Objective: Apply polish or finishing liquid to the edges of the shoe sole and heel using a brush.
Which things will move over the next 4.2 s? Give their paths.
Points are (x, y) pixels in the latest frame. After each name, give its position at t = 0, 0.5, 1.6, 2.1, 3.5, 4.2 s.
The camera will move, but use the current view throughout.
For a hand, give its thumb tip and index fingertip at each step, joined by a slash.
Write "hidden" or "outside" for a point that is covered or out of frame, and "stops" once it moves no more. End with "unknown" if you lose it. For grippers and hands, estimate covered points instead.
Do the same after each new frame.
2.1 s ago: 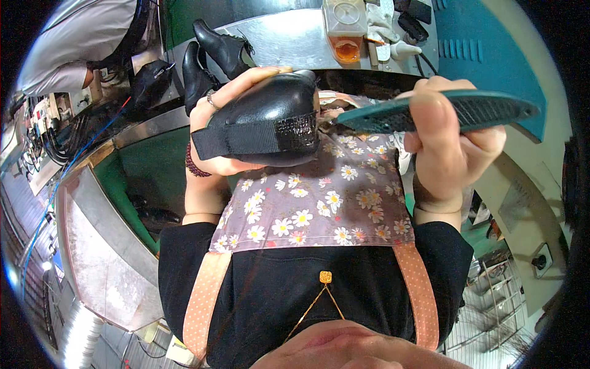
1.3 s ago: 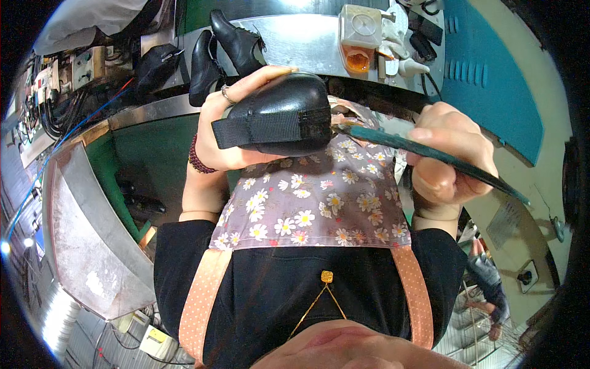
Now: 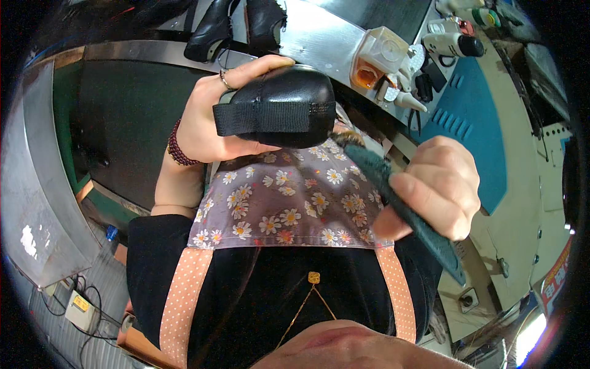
teal-handled brush: (401, 203) (326, 108) (357, 109) (408, 125) (390, 114) (406, 129)
black leather shoe with heel strap: (281, 108) (178, 144) (122, 104) stops
black leather shoe with heel strap: (212, 30) (212, 30) (212, 30) (212, 30) (270, 69) (313, 74)
left hand: (277, 146)/(289, 65) (206, 161)/(178, 113) (148, 107)/(135, 106) (284, 71)/(278, 34) (248, 80)/(265, 56) (295, 106)/(319, 41)
right hand: (361, 243)/(399, 185) (304, 112)/(320, 90) (340, 112)/(349, 104) (400, 125)/(404, 113) (391, 104)/(385, 116) (428, 128)/(401, 120)

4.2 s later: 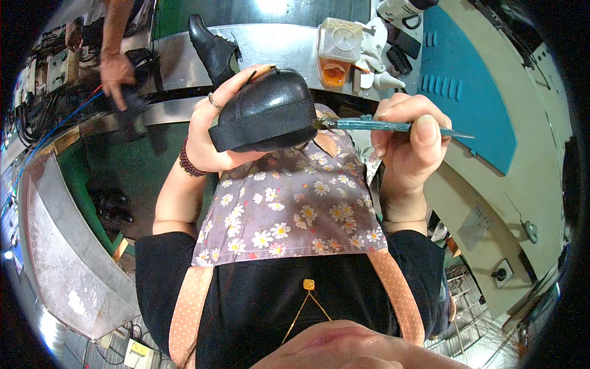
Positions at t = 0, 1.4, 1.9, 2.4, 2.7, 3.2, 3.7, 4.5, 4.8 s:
teal-handled brush: (392, 126) (424, 146) (427, 144) (431, 141) (432, 146) (431, 126) (433, 125) (406, 189) (401, 203)
black leather shoe with heel strap: (267, 113) (355, 141) (348, 137) (347, 132) (347, 130) (345, 127) (323, 119) (320, 115) (318, 114)
left hand: (268, 144)/(261, 67) (269, 175)/(282, 77) (276, 167)/(289, 78) unknown
right hand: (415, 117)/(382, 117) (407, 149)/(403, 132) (419, 150)/(406, 129) (417, 144)/(403, 121) (420, 141)/(406, 121) (423, 124)/(409, 111) (423, 120)/(410, 111) (371, 213)/(411, 170) (365, 222)/(401, 181)

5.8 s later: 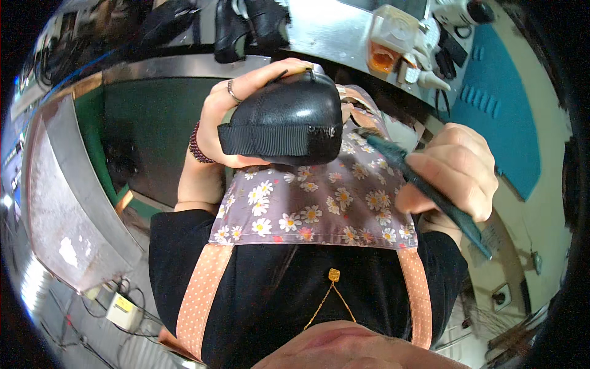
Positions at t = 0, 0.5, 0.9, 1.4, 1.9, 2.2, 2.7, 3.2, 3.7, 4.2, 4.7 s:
teal-handled brush: (426, 189) (399, 88) (387, 77) (425, 113) (433, 119) (445, 109) (446, 110) (443, 95) (440, 93) (440, 92) (452, 98)
black leather shoe with heel strap: (286, 120) (204, 152) (148, 126) (126, 131) stops
black leather shoe with heel strap: hidden hidden hidden (288, 8) (288, 8) (288, 8) (246, 64) (269, 75) (270, 70) (282, 70) (316, 57)
left hand: (282, 158)/(296, 62) (250, 166)/(218, 105) (165, 121)/(156, 119) (148, 120)/(134, 118) (226, 71)/(208, 58) (292, 53)/(279, 22) (252, 76)/(250, 77) (278, 106)/(271, 103) (270, 92)/(261, 57) (269, 94)/(264, 59) (293, 96)/(286, 54)
right hand: (394, 221)/(424, 160) (383, 111)/(392, 81) (368, 85)/(376, 78) (406, 117)/(413, 112) (412, 124)/(417, 110) (431, 110)/(433, 93) (443, 100)/(440, 105) (437, 88)/(438, 93) (436, 86)/(433, 93) (436, 82)/(432, 92) (453, 89)/(446, 96)

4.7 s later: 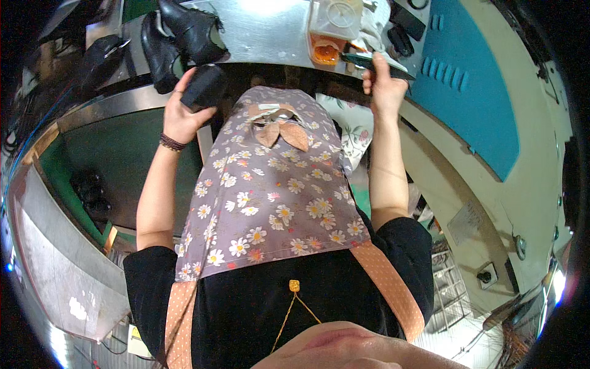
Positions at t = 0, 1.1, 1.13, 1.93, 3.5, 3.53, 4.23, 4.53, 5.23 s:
teal-handled brush: (376, 65) (374, 139) (374, 140) (407, 170) (396, 221) (390, 227) (372, 240) (379, 244) (372, 205)
black leather shoe with heel strap: (205, 88) (217, 181) (220, 179) (254, 199) (273, 175) (273, 173) (280, 166) (281, 164) (219, 185)
left hand: (213, 111)/(197, 71) (248, 169)/(252, 64) (249, 169)/(253, 65) (245, 190)/(264, 75) (256, 195)/(276, 84) (256, 196)/(275, 83) (263, 193)/(283, 81) (266, 190)/(286, 79) (224, 202)/(241, 101)
right hand: (375, 55)/(369, 64) (378, 137)/(362, 121) (377, 138)/(362, 122) (392, 185)/(389, 150) (372, 246)/(401, 198) (364, 256)/(397, 214) (338, 260)/(376, 225) (344, 270)/(380, 227) (348, 250)/(363, 180)

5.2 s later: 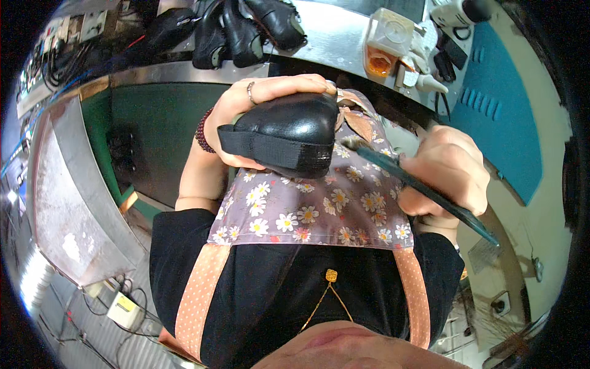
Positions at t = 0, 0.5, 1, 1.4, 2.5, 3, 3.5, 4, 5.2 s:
teal-handled brush: (419, 187) (376, 169) (349, 146) (364, 158) (330, 41) (373, 52) (425, 87) (407, 75) (468, 105)
black leather shoe with heel strap: (284, 134) (266, 137) (275, 146) (264, 151) (119, 183) (125, 179) stops
black leather shoe with heel strap: (208, 39) (208, 39) (208, 39) (208, 39) (208, 39) (208, 39) outside (231, 77) (366, 66)
left hand: (273, 170)/(315, 83) (245, 170)/(274, 90) (252, 171)/(276, 104) (250, 174)/(268, 105) (134, 172)/(127, 190) (158, 90)/(138, 87) (195, 30)/(163, 6) (247, 81)/(217, 90) (335, 102)/(333, 32)
right hand: (392, 225)/(413, 169) (364, 225)/(376, 148) (312, 178)/(339, 128) (337, 183)/(351, 137) (310, 43)/(322, 46) (353, 60)/(355, 52) (417, 83)/(418, 74) (401, 66)/(401, 70) (480, 96)/(452, 94)

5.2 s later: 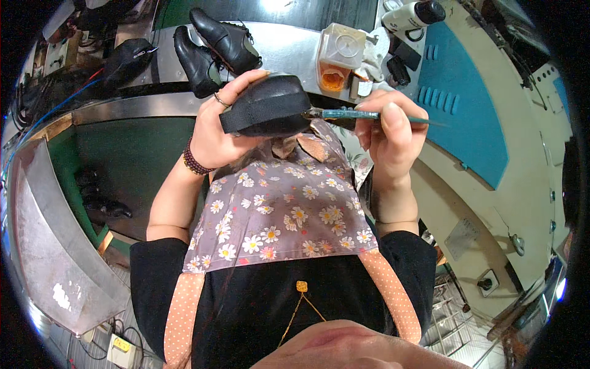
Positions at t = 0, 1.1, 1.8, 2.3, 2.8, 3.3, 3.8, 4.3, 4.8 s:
teal-handled brush: (373, 115) (409, 134) (412, 162) (415, 165) (413, 143) (419, 160) (398, 212) (386, 222) (401, 219)
black leather shoe with heel strap: (269, 107) (285, 138) (326, 162) (330, 164) (331, 165) (374, 171) (403, 171) (370, 166) (374, 166)
left hand: (271, 132)/(263, 73) (269, 153)/(264, 80) (268, 173)/(278, 94) (271, 174)/(281, 99) (274, 184)/(282, 102) (270, 176)/(278, 97) (280, 165)/(280, 91) (283, 166)/(288, 96) (278, 165)/(280, 94)
right hand: (382, 105)/(360, 109) (386, 124)/(395, 120) (398, 170)/(393, 150) (400, 167)/(392, 147) (388, 137)/(392, 132) (402, 153)/(404, 146) (363, 228)/(401, 191) (349, 230)/(383, 200) (367, 245)/(398, 195)

